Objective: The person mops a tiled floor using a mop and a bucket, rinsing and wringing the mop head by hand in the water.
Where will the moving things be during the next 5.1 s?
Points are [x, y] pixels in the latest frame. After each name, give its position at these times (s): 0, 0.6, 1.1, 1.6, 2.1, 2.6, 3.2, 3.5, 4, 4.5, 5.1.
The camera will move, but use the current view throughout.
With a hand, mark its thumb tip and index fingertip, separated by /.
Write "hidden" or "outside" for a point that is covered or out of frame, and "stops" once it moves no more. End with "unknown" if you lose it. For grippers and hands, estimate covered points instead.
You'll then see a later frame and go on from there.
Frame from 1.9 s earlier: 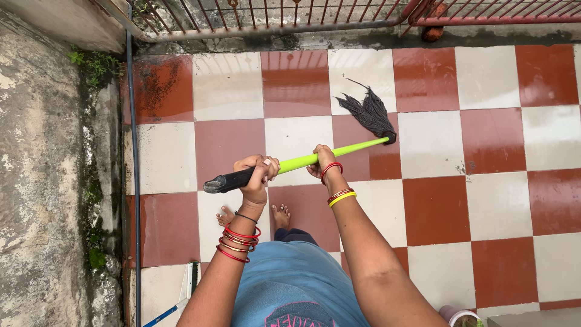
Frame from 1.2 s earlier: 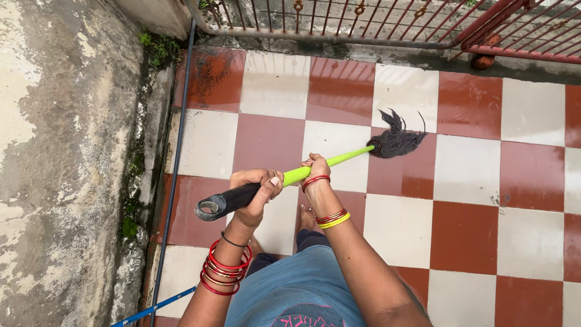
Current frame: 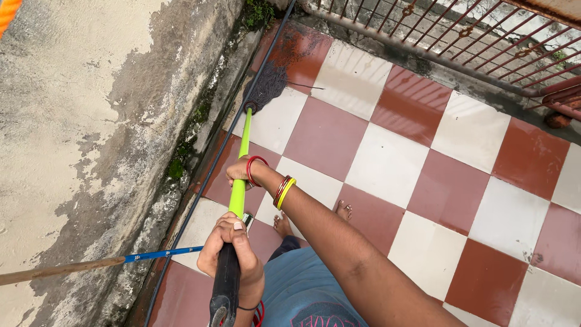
string mop with lime green handle: [244, 148] [238, 132] [248, 125] [269, 119] [289, 153] [316, 181] [409, 242] [439, 282] [414, 268] [357, 217] [244, 182]
left hand: [235, 224]/[239, 242] [172, 191]/[177, 211] [198, 175]/[191, 192] [238, 166]/[221, 178] [203, 195]/[194, 207] [217, 208]/[208, 218] [355, 227]/[343, 233] [396, 254]/[381, 259] [375, 253]/[353, 261] [300, 255]/[285, 268] [228, 272]/[229, 282]
right hand: [230, 178]/[230, 180] [211, 151]/[210, 158] [224, 139]/[222, 145] [246, 125]/[246, 131] [257, 149]/[259, 160] [279, 172]/[278, 182] [378, 217]/[368, 224] [406, 253]/[399, 252] [382, 230]/[376, 236] [320, 202]/[327, 203] [221, 193]/[225, 192]

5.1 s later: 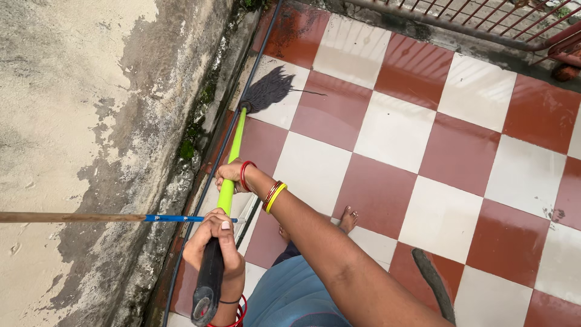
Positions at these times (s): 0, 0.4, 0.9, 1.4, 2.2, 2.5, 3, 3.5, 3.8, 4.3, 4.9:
string mop with lime green handle: [234, 154] [214, 160] [222, 156] [253, 162] [363, 188] [406, 208] [423, 232] [369, 225] [329, 202] [234, 186] [195, 209]
left hand: [222, 227]/[225, 237] [172, 231]/[181, 241] [125, 229]/[134, 247] [126, 215]/[130, 232] [270, 166]/[265, 180] [343, 166]/[336, 179] [396, 202]/[385, 212] [319, 217]/[300, 226] [260, 229]/[248, 245] [163, 268]/[164, 293] [89, 288]/[91, 315]
right hand: [216, 175]/[220, 174] [192, 187]/[195, 187] [184, 176]/[186, 181] [213, 168]/[217, 178] [325, 170]/[320, 184] [372, 187]/[361, 197] [393, 213]/[379, 220] [343, 207]/[337, 210] [301, 193]/[301, 194] [212, 195]/[217, 193] [163, 218]/[165, 218]

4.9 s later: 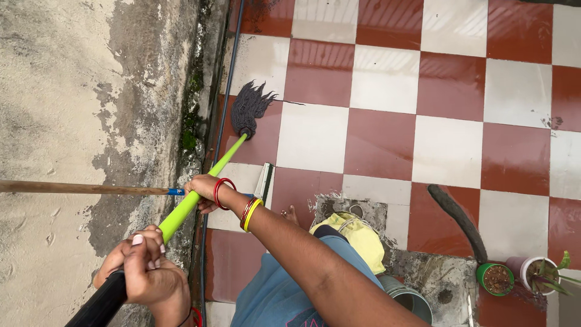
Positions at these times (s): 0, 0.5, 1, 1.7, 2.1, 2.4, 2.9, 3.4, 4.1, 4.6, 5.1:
string mop with lime green handle: [216, 169] [244, 174] [292, 172] [399, 189] [409, 191] [397, 203] [431, 218] [460, 261] [416, 244] [348, 215] [259, 187]
left hand: [138, 236]/[146, 258] [121, 234]/[130, 253] [187, 218]/[187, 236] [344, 204]/[336, 215] [347, 196]/[339, 208] [324, 185]/[318, 199] [375, 189]/[371, 199] [437, 224]/[425, 230] [394, 242]/[379, 256] [296, 286]/[287, 295] [258, 284]/[252, 301]
right hand: [187, 192]/[188, 193] [206, 181]/[208, 189] [253, 171]/[253, 183] [362, 175]/[357, 181] [367, 177]/[360, 185] [352, 185]/[345, 193] [395, 197]/[385, 201] [422, 233]/[416, 237] [373, 208]/[368, 212] [311, 200]/[313, 201] [242, 191]/[244, 192]

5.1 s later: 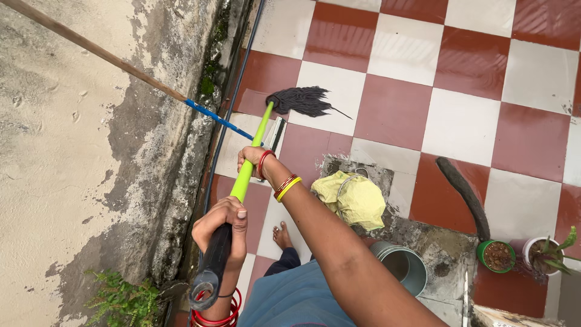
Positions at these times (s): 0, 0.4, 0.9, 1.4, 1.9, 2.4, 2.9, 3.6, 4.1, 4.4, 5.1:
string mop with lime green handle: [257, 141] [229, 139] [270, 144] [279, 196] [244, 215] [242, 198] [255, 178] [254, 165] [253, 162] [249, 154] [249, 148]
floor squeegee with blue and wooden handle: [200, 109] [200, 109] [200, 109] [200, 109] [200, 109] [200, 109] [200, 109] [200, 87] [199, 83] [215, 57] [249, 72]
left hand: [245, 205]/[237, 223] [192, 187]/[201, 207] [203, 186]/[207, 212] [169, 224]/[170, 250] [122, 279]/[122, 276] [233, 218]/[221, 189] [241, 180]/[236, 176] [231, 169]/[237, 167] [231, 172]/[235, 171] [224, 170]/[226, 168] [232, 157]/[236, 157]
right hand: [240, 157]/[242, 157] [211, 158]/[210, 158] [245, 153]/[244, 155] [250, 190]/[246, 198] [215, 212]/[214, 223] [228, 198]/[234, 210] [245, 135]/[243, 137] [203, 106]/[187, 75] [205, 91]/[198, 77] [208, 56]/[204, 42] [216, 37]/[224, 41]

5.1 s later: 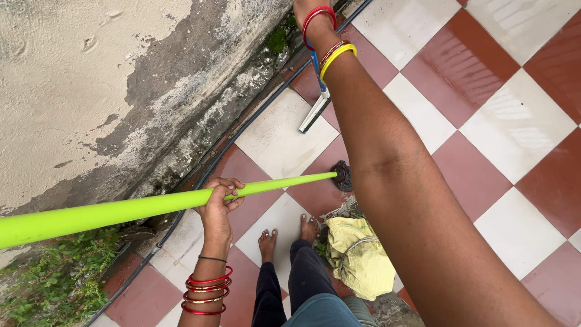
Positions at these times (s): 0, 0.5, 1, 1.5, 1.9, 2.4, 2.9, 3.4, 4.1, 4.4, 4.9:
string mop with lime green handle: [254, 188] [264, 187] [249, 204] [260, 181] [209, 240] [171, 270] outside [85, 308] [177, 214] [171, 201] [103, 270]
floor squeegee with blue and wooden handle: [316, 65] [295, 39] stops
left hand: [227, 189]/[232, 192] [225, 183]/[228, 181] [211, 209]/[221, 229] [223, 218]/[224, 220] outside/[102, 312] outside outside outside outside outside outside
right hand: outside/[308, 9] [281, 159]/[301, 155] [267, 176]/[267, 182] [273, 144]/[298, 144] [248, 187]/[275, 185] [162, 247]/[216, 224] [38, 320]/outside [112, 254]/[125, 250] [197, 181]/[200, 184] [188, 169]/[197, 163] [107, 235]/[143, 220]

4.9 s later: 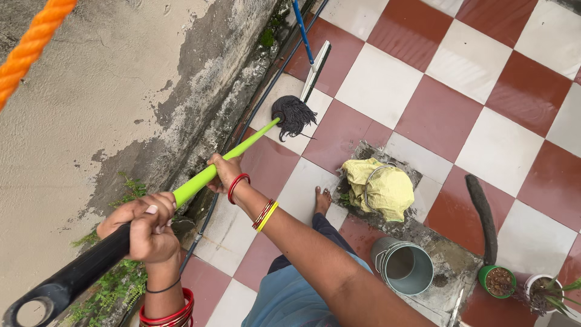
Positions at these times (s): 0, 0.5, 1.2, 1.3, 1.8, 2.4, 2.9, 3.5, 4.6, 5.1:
string mop with lime green handle: [231, 154] [236, 177] [312, 111] [313, 107] [306, 107] [321, 118] [347, 144] [400, 215] [411, 213] [392, 162]
left hand: [150, 216]/[151, 228] [115, 237]/[127, 249] [279, 159]/[278, 167] [282, 152]/[279, 162] [238, 125]/[237, 129] [245, 93]/[245, 98] [284, 80]/[277, 90] [383, 144]/[374, 150] [398, 141]/[378, 145] [390, 159]/[372, 164]
right hand: [210, 161]/[227, 158] [214, 180]/[233, 179] [292, 124]/[309, 121] [295, 120]/[311, 114] [286, 110]/[280, 118] [303, 111]/[295, 120] [329, 122]/[319, 129] [384, 187]/[368, 193] [385, 175]/[378, 180] [366, 146]/[356, 144]

